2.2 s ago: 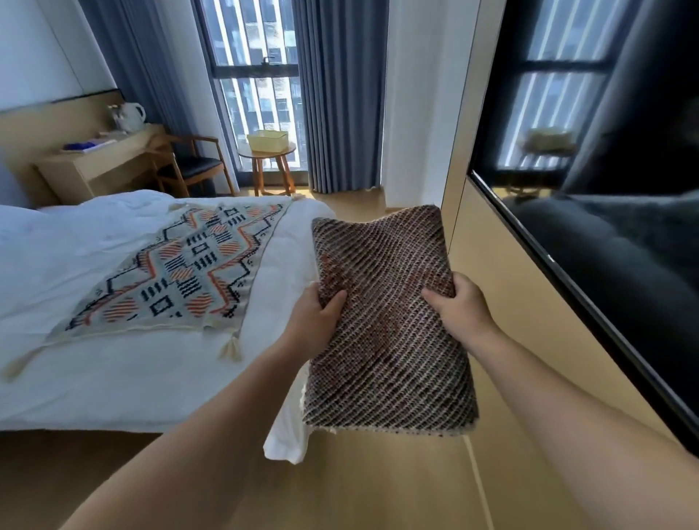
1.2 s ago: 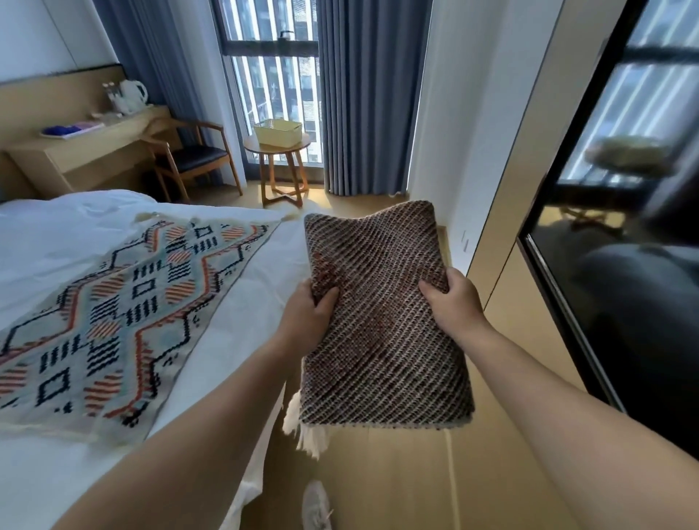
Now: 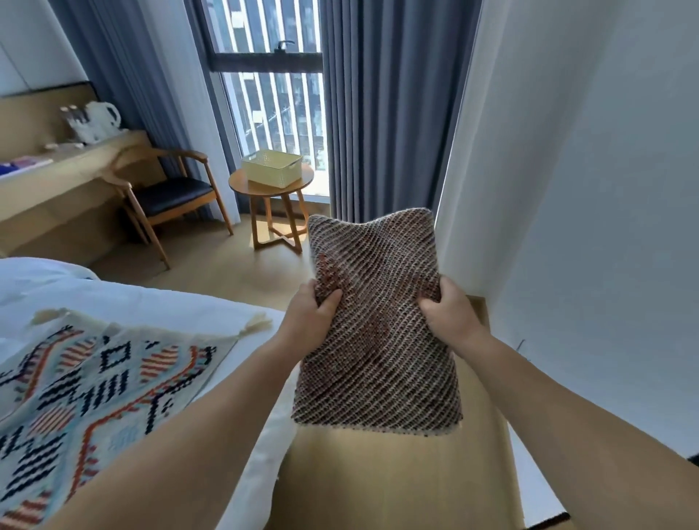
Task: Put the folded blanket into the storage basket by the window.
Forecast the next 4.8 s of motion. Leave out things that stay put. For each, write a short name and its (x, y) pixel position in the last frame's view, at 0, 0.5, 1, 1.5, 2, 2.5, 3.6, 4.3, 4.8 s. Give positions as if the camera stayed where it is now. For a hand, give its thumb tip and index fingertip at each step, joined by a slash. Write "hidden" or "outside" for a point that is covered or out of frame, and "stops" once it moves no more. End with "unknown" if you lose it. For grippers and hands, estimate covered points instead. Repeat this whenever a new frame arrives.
folded brown woven blanket: (377, 325) (380, 226) (353, 153) (345, 118) (332, 110) (297, 103) (269, 121) (271, 151) (271, 158)
left hand: (340, 286)/(334, 280) (348, 205)/(343, 204) (328, 141)/(325, 138) (322, 117)/(317, 116) (311, 113)/(308, 111) (282, 104)/(280, 104) (259, 139)/(256, 142) (265, 159)/(255, 156) (272, 166)/(263, 167)
right hand: (417, 293)/(416, 283) (408, 205)/(407, 197) (376, 141)/(376, 136) (356, 116)/(354, 111) (339, 111)/(337, 107) (308, 103)/(305, 98) (277, 126)/(274, 121) (275, 157)/(266, 154) (275, 165)/(273, 164)

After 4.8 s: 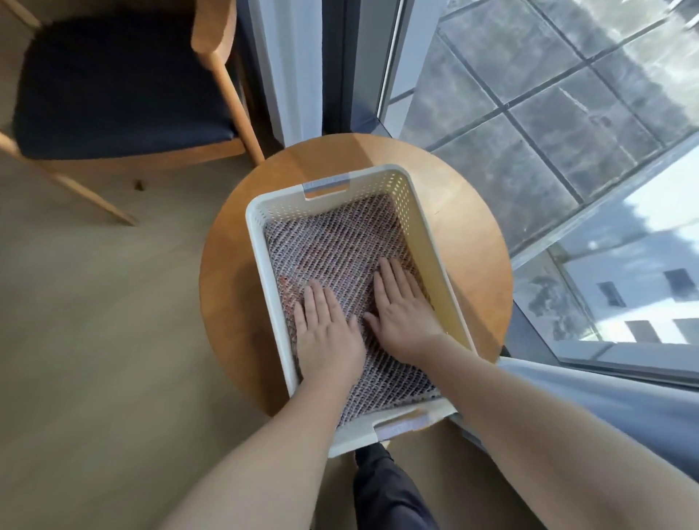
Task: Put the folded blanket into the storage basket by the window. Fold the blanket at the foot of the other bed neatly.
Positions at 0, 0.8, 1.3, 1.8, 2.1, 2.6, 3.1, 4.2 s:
folded brown woven blanket: (352, 304) (290, 513) hidden hidden hidden hidden hidden hidden
left hand: (350, 308)/(319, 280) outside unknown
right hand: (364, 305)/(379, 265) (36, 380)/(60, 338) unknown

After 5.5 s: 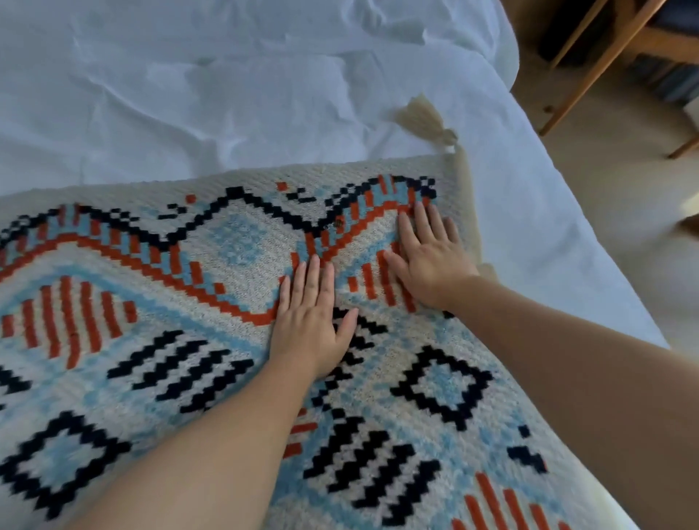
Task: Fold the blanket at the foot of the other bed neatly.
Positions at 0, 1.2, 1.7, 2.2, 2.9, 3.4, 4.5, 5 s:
patterned knit blanket with tassels: (218, 366) (189, 365) (193, 406) outside outside outside (193, 488) (193, 488)
left hand: (353, 305)/(323, 260) (351, 305)/(324, 262) (312, 255)/(316, 206) (326, 501)/(317, 501) outside outside unknown
right hand: (384, 250)/(403, 210) (464, 166)/(458, 172) (581, 268)/(576, 277) (680, 421)/(653, 427) outside outside unknown

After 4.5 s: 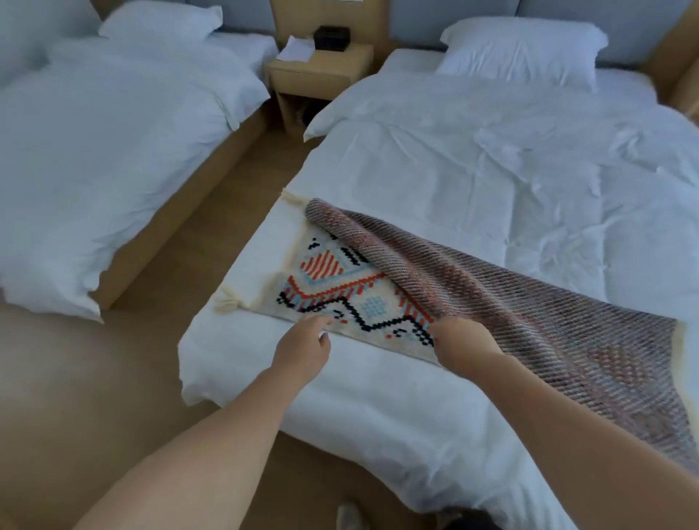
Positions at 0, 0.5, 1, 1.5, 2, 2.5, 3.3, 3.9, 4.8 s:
patterned knit blanket with tassels: (475, 306) (475, 306) (442, 312) (426, 313) (431, 312) (448, 304) (415, 294) (409, 298) (437, 312)
left hand: (326, 330)/(333, 316) (315, 268)/(323, 259) (340, 244)/(352, 236) (358, 207)/(364, 209) (371, 228)/(381, 215) (348, 227)/(365, 223) (275, 267)/(285, 264) (231, 307)/(244, 304) (362, 330)/(385, 306)
right hand: (442, 334)/(437, 336) (395, 281)/(392, 282) (385, 268)/(384, 247) (420, 243)/(417, 240) (403, 233)/(404, 242) (386, 240)/(388, 248) (327, 276)/(321, 272) (339, 319)/(337, 309) (460, 362)/(463, 338)

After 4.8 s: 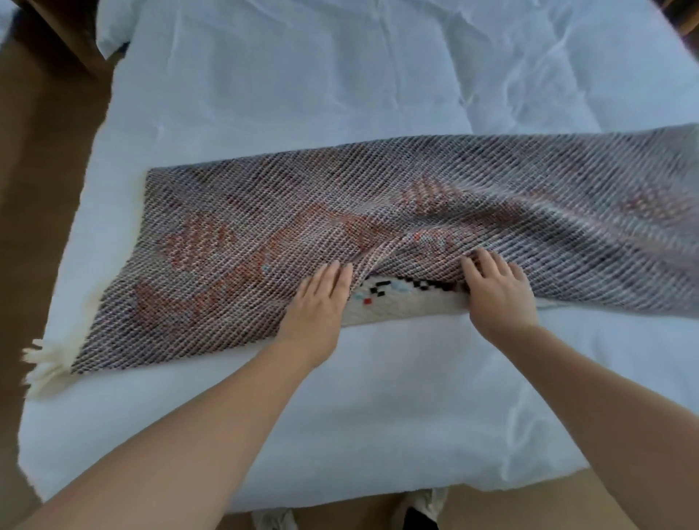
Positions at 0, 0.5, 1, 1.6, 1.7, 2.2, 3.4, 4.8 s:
patterned knit blanket with tassels: (399, 235) (402, 244) (395, 255) (377, 259) (377, 259) (377, 259) (452, 235) (439, 213)
left hand: (322, 310)/(343, 257) (332, 336)/(351, 290) (492, 286)/(480, 251) (602, 303)/(566, 259) (620, 277)/(587, 240) (698, 265)/(648, 233) outside (626, 266)/(618, 248)
right hand: (481, 292)/(469, 256) (505, 312)/(498, 294) (603, 308)/(596, 275) (681, 299)/(642, 278) (676, 262)/(644, 239) (668, 212)/(660, 181) outside outside

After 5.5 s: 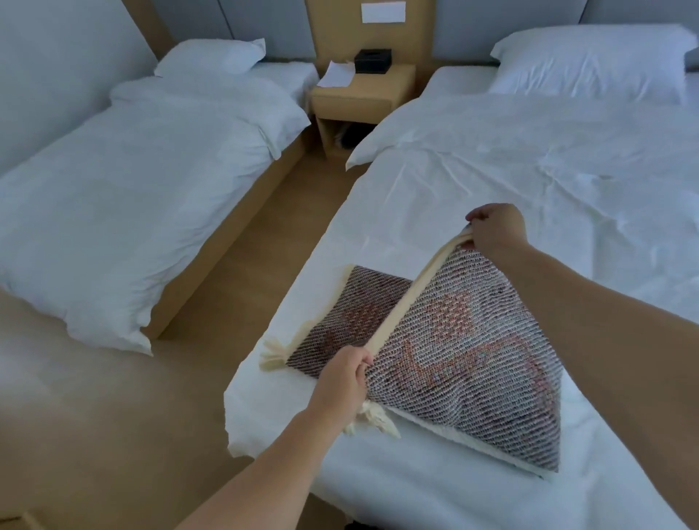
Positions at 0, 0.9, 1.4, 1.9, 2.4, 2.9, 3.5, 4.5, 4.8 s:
patterned knit blanket with tassels: (448, 355) (385, 346) (374, 339) (413, 341) (413, 341) (413, 341) (414, 347) (377, 326) (359, 323)
left hand: (361, 362)/(370, 358) (300, 341)/(309, 335) (302, 348)/(310, 338) (368, 344)/(360, 323) (458, 371)/(451, 344) (453, 387)/(447, 356) (522, 420)/(500, 378) (379, 348)/(373, 333) (330, 334)/(329, 329)
right hand: (476, 227)/(463, 223) (372, 252)/(367, 247) (354, 262)/(359, 261) (402, 303)/(421, 287) (497, 326)/(524, 316) (482, 425)/(509, 415) (521, 327)/(526, 326) (405, 252)/(411, 253) (368, 252)/(369, 252)

